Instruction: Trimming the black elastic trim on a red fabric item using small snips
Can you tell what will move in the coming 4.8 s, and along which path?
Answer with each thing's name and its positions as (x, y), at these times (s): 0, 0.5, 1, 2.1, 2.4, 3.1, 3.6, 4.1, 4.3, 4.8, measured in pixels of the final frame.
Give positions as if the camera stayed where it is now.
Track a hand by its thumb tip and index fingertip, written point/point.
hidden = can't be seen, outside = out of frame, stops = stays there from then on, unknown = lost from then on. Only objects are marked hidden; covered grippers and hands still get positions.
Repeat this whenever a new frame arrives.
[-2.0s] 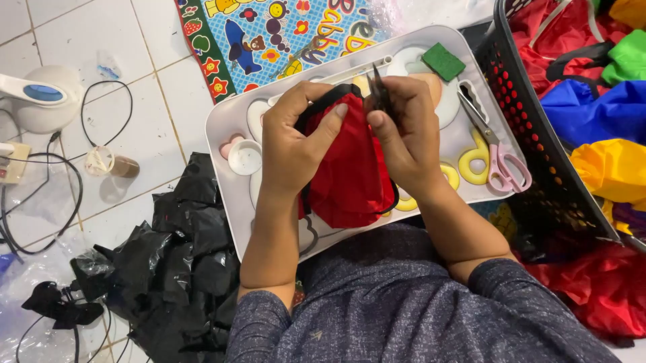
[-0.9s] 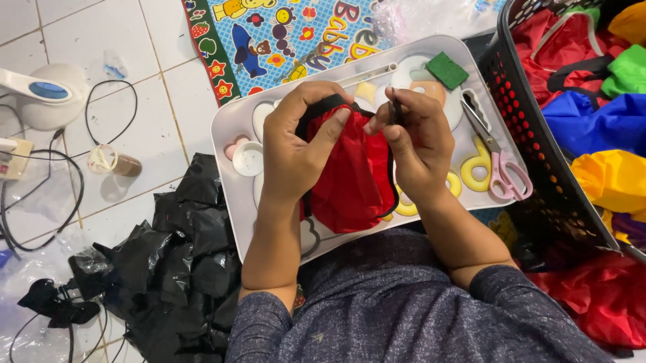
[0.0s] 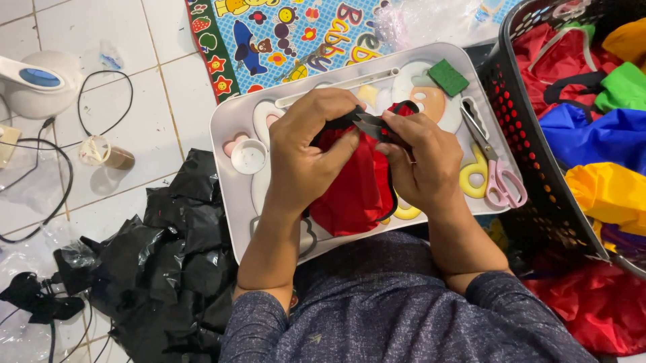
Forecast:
red fabric cover with black elastic trim: (353, 173) (350, 175) (356, 176) (353, 176) (357, 177) (358, 177) (358, 179) (359, 176) (352, 171) (335, 159)
small black thread snips: (380, 129) (376, 127) (380, 127) (376, 126) (426, 105) (429, 110) (402, 108) (406, 93) (403, 82) (417, 94)
left hand: (360, 122)/(363, 114) (360, 121)/(362, 116) (361, 125)/(365, 117) (360, 126)/(366, 114) (364, 130)/(367, 122) (348, 133)/(346, 125) (354, 131)/(354, 123) (355, 123)/(360, 127) (337, 117)/(340, 131) (315, 113)/(320, 113)
right hand: (380, 141)/(382, 110) (378, 135)/(384, 111) (378, 136)/(384, 109) (381, 135)/(382, 108) (417, 121)/(421, 91) (406, 115)/(402, 119) (373, 113)/(371, 112) (374, 98)/(389, 82) (376, 102)/(387, 69) (404, 112)/(413, 72)

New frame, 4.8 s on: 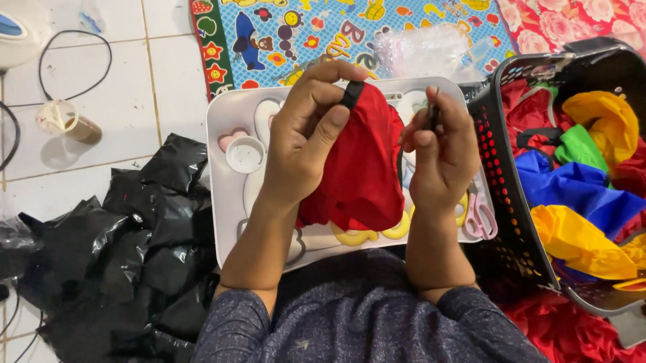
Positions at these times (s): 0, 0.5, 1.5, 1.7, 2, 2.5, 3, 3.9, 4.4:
red fabric cover with black elastic trim: (358, 161) (361, 161) (368, 166) (368, 167) (365, 171) (363, 171) (363, 170) (361, 172) (356, 175)
small black thread snips: (434, 114) (410, 125) (410, 135) (418, 134) (392, 142) (384, 143) (395, 149) (390, 148) (385, 149)
left hand: (347, 113)/(351, 114) (357, 118)/(361, 115) (378, 135)/(370, 131) (381, 137)/(366, 133) (369, 145)/(366, 134) (368, 148)/(361, 141) (364, 145)/(359, 140) (367, 147)/(364, 143) (365, 151)/(365, 144)
right hand: (422, 128)/(432, 94) (396, 137)/(416, 104) (404, 154)/(413, 122) (409, 152)/(419, 122) (382, 152)/(392, 126) (376, 154)/(389, 128) (383, 156)/(399, 132) (381, 155)/(395, 137) (376, 158)/(394, 138)

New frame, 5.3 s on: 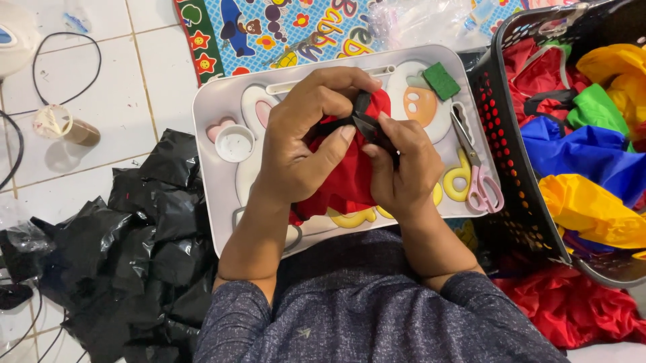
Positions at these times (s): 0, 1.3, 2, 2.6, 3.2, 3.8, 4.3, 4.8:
red fabric cover with black elastic trim: (345, 163) (354, 173) stops
small black thread snips: (373, 132) (416, 116) (393, 120) (405, 123) (406, 125) (393, 123) stops
left hand: (351, 135)/(348, 131) (361, 130)/(365, 116) (352, 124)/(360, 109) (356, 126)/(362, 109) (357, 129)/(362, 113) (353, 132)/(358, 117) (351, 134)/(360, 118) (355, 129)/(361, 112)
right hand: (369, 141)/(384, 122) (390, 119)/(396, 103) (386, 129)/(396, 100) (394, 130)/(407, 104) (396, 131)/(410, 106) (382, 132)/(392, 106) stops

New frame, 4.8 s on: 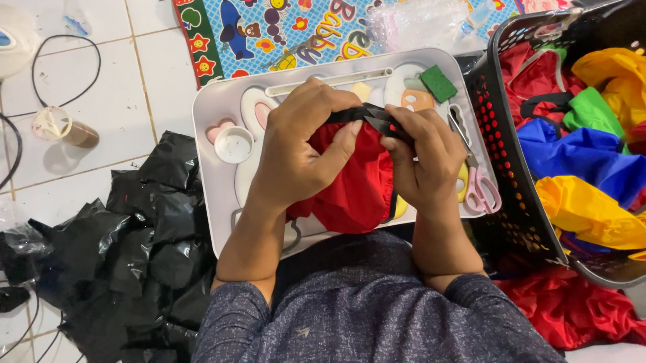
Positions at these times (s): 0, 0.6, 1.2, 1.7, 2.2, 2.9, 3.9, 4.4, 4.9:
red fabric cover with black elastic trim: (351, 171) (351, 171) (352, 171) (353, 170) (353, 168) (358, 166) (362, 163) stops
left hand: (354, 130)/(360, 113) (351, 130)/(361, 117) (351, 129)/(356, 114) (353, 124)/(357, 109) (357, 117)/(358, 102) (364, 119)/(366, 104) (367, 121)/(369, 101) (369, 112)/(374, 100) (372, 111)/(379, 101)

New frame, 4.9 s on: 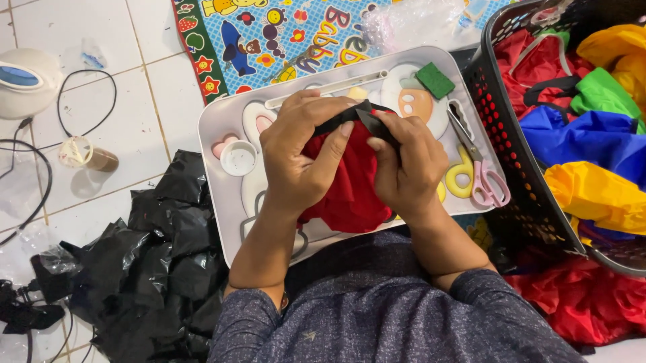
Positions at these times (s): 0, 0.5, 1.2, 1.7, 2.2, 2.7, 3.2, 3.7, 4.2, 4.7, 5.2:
red fabric cover with black elastic trim: (347, 171) (347, 176) (345, 179) (344, 178) (343, 179) (335, 177) (332, 177) (341, 181) stops
small black thread snips: (378, 126) (374, 131) (374, 134) (388, 130) (381, 115) (372, 124) (391, 134) (376, 131) (389, 132) (381, 136) (384, 133)
left hand: (349, 119)/(354, 109) (342, 130)/(350, 126) (341, 135)/(352, 130) (338, 133)/(351, 127) (339, 127)/(358, 119) (368, 142)/(356, 93) (347, 132)/(331, 98) (351, 141)/(335, 107) (357, 145)/(346, 116) (355, 149)/(349, 117) (357, 154)/(344, 124)
right hand: (368, 137)/(375, 107) (367, 140)/(373, 108) (370, 143)/(372, 114) (382, 142)/(377, 112) (378, 131)/(376, 107) (365, 141)/(362, 120) (392, 149)/(384, 118) (371, 141)/(374, 115) (378, 146)/(384, 116) (373, 149)/(376, 124) (375, 144)/(379, 124)

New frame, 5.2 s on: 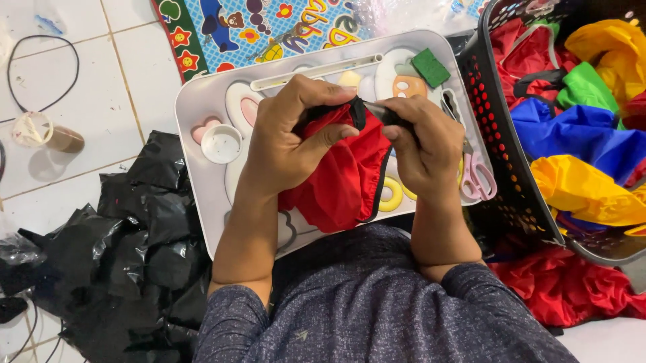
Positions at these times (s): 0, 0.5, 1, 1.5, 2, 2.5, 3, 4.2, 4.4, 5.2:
red fabric cover with black elastic trim: (338, 167) (331, 161) (335, 160) (338, 158) (337, 156) (336, 156) (337, 153) (340, 158) (342, 159) (349, 155)
small black thread snips: (387, 115) (374, 111) (383, 114) (370, 112) (378, 117) (371, 111) stops
left hand: (359, 137)/(346, 103) (342, 120)/(336, 86) (337, 113)/(332, 79) (342, 113)/(330, 79) (342, 111)/(327, 81) (342, 111)/(326, 85) (341, 106)/(325, 81) (342, 95)/(325, 92) (343, 94)/(327, 98) (340, 88)/(334, 100)
right hand: (377, 127)/(382, 105) (363, 123)/(376, 98) (369, 128)/(383, 100) (363, 123)/(377, 101) (363, 126)/(381, 100) (364, 119)/(383, 99) (360, 122)/(378, 95) (373, 126)/(377, 96) stops

